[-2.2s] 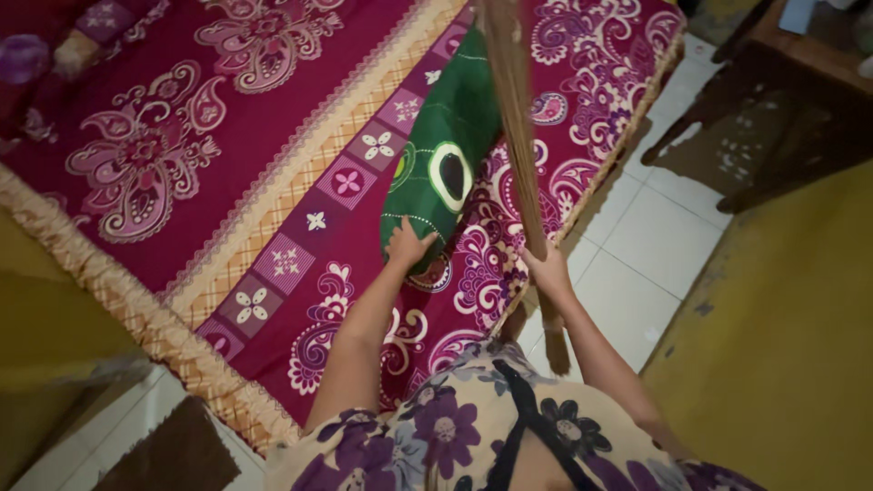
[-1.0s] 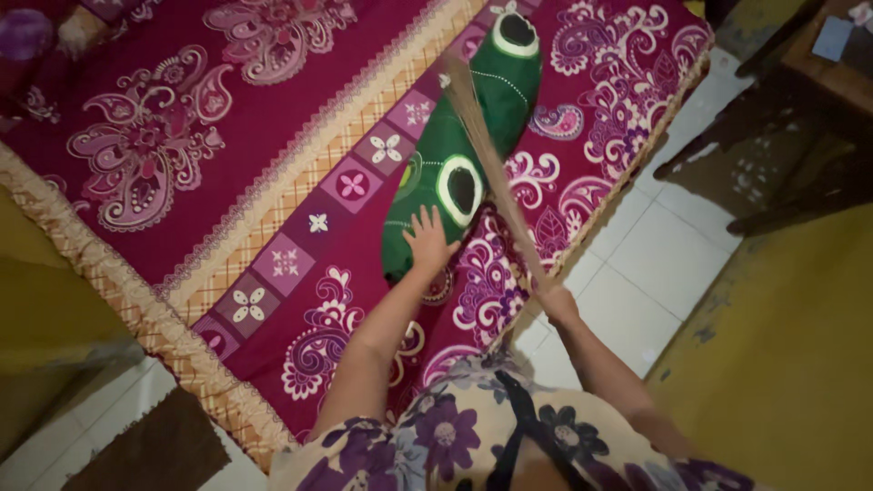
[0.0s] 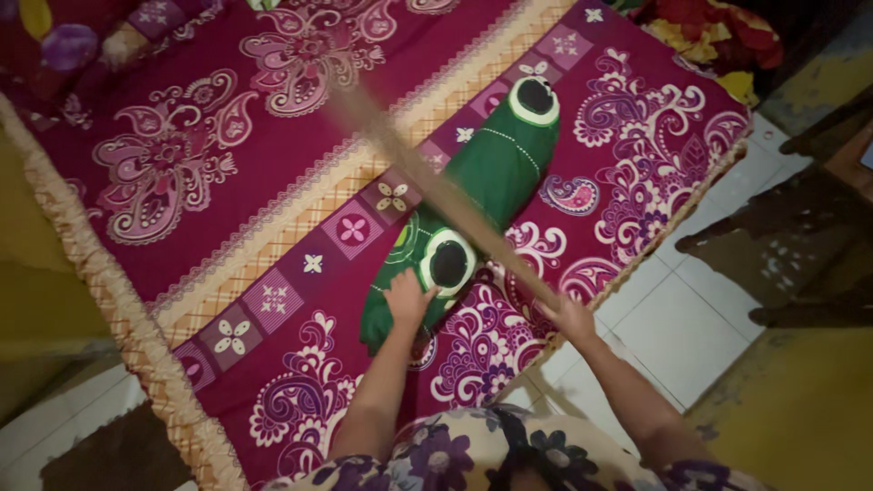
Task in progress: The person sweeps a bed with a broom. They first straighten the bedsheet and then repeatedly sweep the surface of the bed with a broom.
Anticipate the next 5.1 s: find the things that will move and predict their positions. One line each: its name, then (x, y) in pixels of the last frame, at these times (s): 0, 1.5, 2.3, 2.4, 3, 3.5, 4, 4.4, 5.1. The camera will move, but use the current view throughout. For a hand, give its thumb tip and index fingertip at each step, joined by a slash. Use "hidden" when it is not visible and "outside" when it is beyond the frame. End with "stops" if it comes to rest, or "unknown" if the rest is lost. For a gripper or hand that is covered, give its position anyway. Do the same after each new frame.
green patterned bolster pillow: (467, 211) (477, 239) (419, 250) (419, 252) (399, 235) (384, 253) (397, 248) (402, 256) (427, 265)
brown stick broom: (443, 198) (578, 190) (500, 242) (530, 232) (495, 198) (423, 206) (393, 213) (430, 235) (442, 242)
left hand: (440, 290)/(411, 273) (441, 295)/(434, 287) (409, 380)/(405, 327) (396, 358)/(396, 326) (349, 327)/(353, 319) (385, 350)/(369, 340) (419, 363)/(384, 327) (422, 364)/(394, 331) (437, 360)/(431, 341)
right hand: (536, 301)/(555, 295) (576, 290)/(590, 303) (515, 337)/(522, 347) (529, 324)/(536, 342) (492, 276)/(498, 288) (449, 279)/(456, 285) (442, 291)/(452, 301) (467, 314)/(474, 323) (482, 340)/(488, 357)

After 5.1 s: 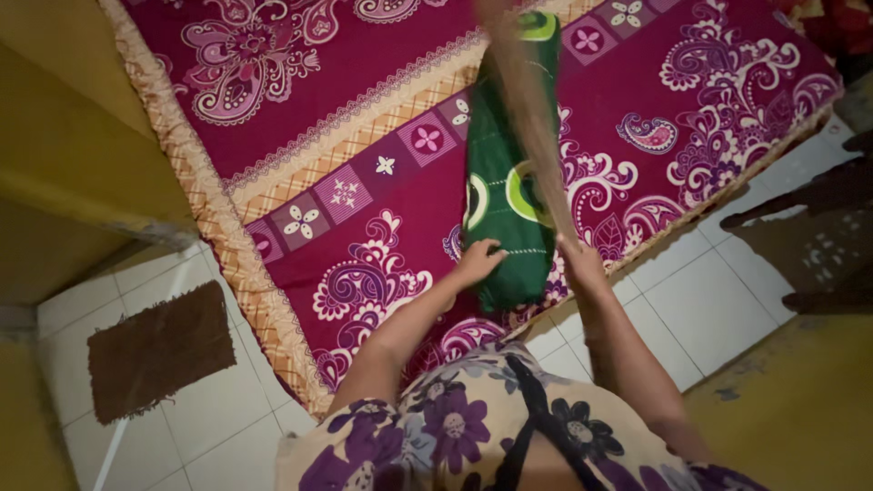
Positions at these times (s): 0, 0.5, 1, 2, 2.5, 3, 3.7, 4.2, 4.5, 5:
green patterned bolster pillow: (511, 164) (527, 167) (539, 158) (547, 146) (539, 142) (543, 134) (532, 143) (548, 169) (551, 162) (555, 159)
brown stick broom: (535, 136) (565, 163) (604, 101) (687, 28) (676, 37) stops
left hand: (508, 255)/(503, 239) (518, 287)/(527, 275) (592, 178)/(578, 172) (452, 103)/(445, 111) (450, 79)/(443, 88) (480, 66)/(471, 78) (481, 112)/(478, 120) (481, 167)/(470, 167) (513, 205)/(504, 213) (493, 239)/(497, 250)
right hand: (560, 236)/(560, 256) (571, 248)/(577, 256) (604, 136)/(608, 134) (666, 61)/(664, 65) (633, 34)/(631, 39) (625, 34)/(617, 44) (586, 80)/(568, 97) (615, 132)/(598, 145) (576, 183)/(561, 194) (586, 226)/(569, 233)

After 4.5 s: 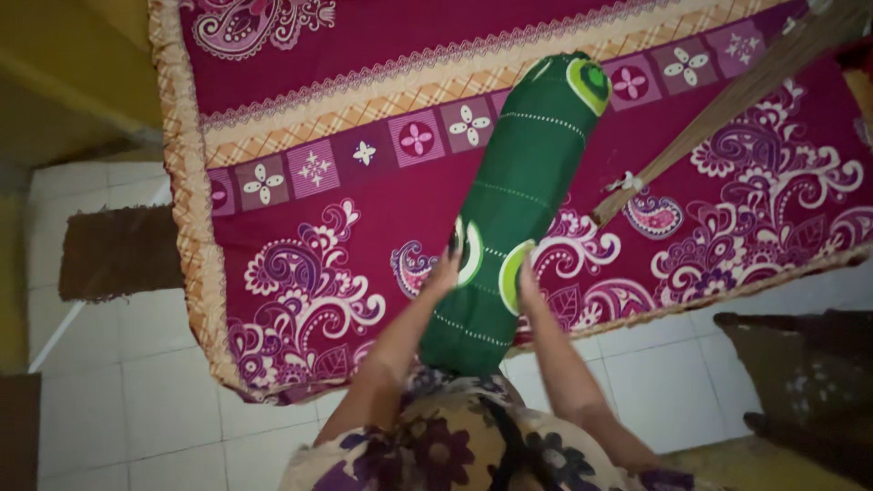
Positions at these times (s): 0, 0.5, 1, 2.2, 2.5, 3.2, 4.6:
green patterned bolster pillow: (513, 211) (517, 211) (503, 200) (482, 162) (467, 148) (468, 150) (468, 201)
left hand: (455, 246)/(450, 248) (426, 272)/(434, 281) (420, 274)/(435, 284) (486, 200)/(475, 167) (445, 208)/(420, 175) (430, 203)/(424, 195) (481, 205)/(458, 193)
right hand: (524, 247)/(511, 248) (517, 295)/(504, 293) (495, 283)/(487, 272) (487, 167)/(488, 141) (511, 67)/(526, 35) (511, 113)/(516, 115) (484, 138)/(486, 110)

